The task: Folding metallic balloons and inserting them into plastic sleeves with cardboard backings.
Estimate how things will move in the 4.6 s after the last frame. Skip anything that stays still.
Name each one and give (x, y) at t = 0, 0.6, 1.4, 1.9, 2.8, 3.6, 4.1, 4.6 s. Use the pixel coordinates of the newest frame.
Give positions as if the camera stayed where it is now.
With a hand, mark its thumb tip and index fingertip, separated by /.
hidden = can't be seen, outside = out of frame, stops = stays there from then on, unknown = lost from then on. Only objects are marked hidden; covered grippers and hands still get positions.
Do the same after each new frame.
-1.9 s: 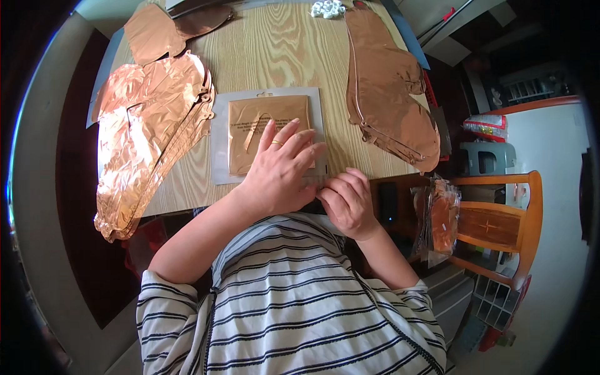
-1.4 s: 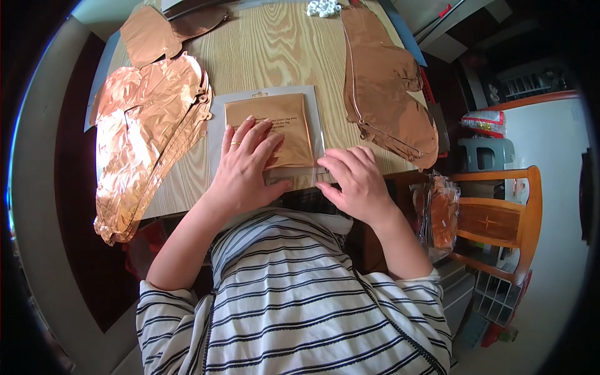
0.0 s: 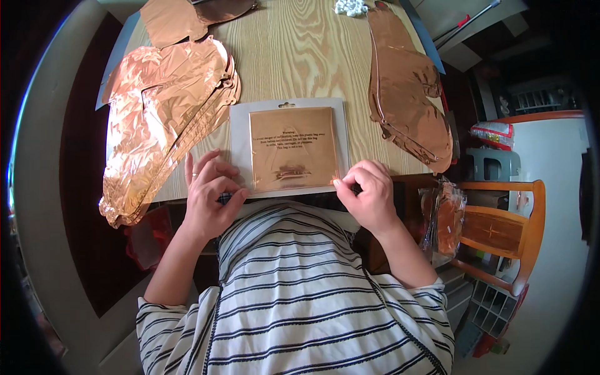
clear plastic sleeve with folded copper balloon and card: (291, 148) (297, 146) (379, 133) hidden hidden hidden hidden hidden
copper foil letter A balloon: (167, 114) (167, 114) (167, 114) (167, 114) (205, 92) (298, 64) (326, 30) (326, 30)
copper foil letter balloon with rounded lobes: (406, 94) (406, 94) (406, 94) (406, 94) (406, 94) (392, 86) (395, 84) (394, 79)
left hand: (243, 192)/(235, 193) (262, 193)/(275, 164) (277, 167)/(288, 156) (195, 138)/(198, 119) (304, 109)/(294, 120) (268, 142)/(271, 105) (272, 125)/(274, 94) (341, 51)/(343, 40)
right hand: (338, 182)/(351, 185) (335, 187)/(355, 190) (435, 139)/(431, 134) (431, 140)/(431, 136) (318, 61)/(307, 72) (382, 39)/(398, 41) (381, 34)/(392, 43) (398, 34)/(400, 39)

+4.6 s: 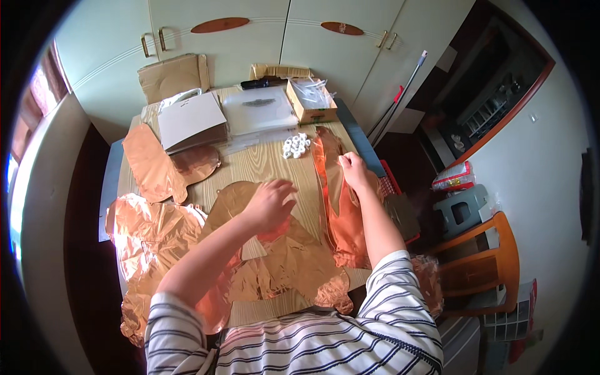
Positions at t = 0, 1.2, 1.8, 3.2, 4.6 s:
copper foil letter balloon with rounded lobes: (343, 199) (352, 198) (498, 190) (254, 233) (256, 242)
narrow copper foil letter balloon: (155, 167) (155, 167) (155, 167) (155, 168) (167, 168)
left hand: (294, 203)/(294, 190) (329, 190)/(325, 172) (341, 218)/(340, 180) (186, 203)/(182, 199) (178, 184)/(173, 182)
right hand: (340, 156)/(343, 159) (359, 162)/(360, 165) (510, 169)/(503, 153) (267, 205)/(261, 192) (189, 189)/(186, 182)

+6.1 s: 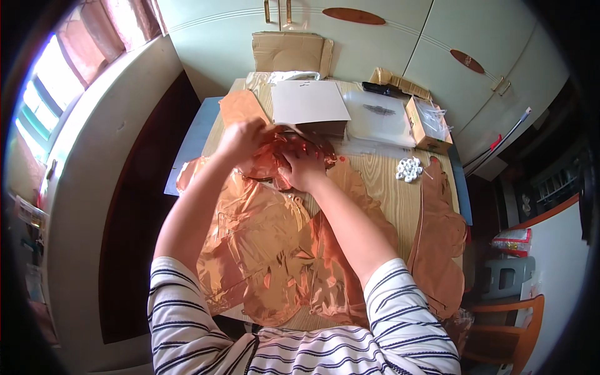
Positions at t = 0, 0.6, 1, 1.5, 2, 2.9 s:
narrow copper foil letter balloon: (272, 152) (192, 45) (346, 181) (358, 255) (351, 257) (349, 268)
left hand: (259, 129)/(259, 126) (176, 42)/(179, 38) (322, 165)/(336, 148) (318, 296)/(324, 267) (320, 299)/(326, 265) (330, 275)/(338, 248)
right hand: (280, 167)/(285, 150) (284, 158)/(296, 133) (338, 161)/(339, 144) (414, 280)/(411, 271) (373, 322)/(374, 311) (355, 325)/(358, 316)

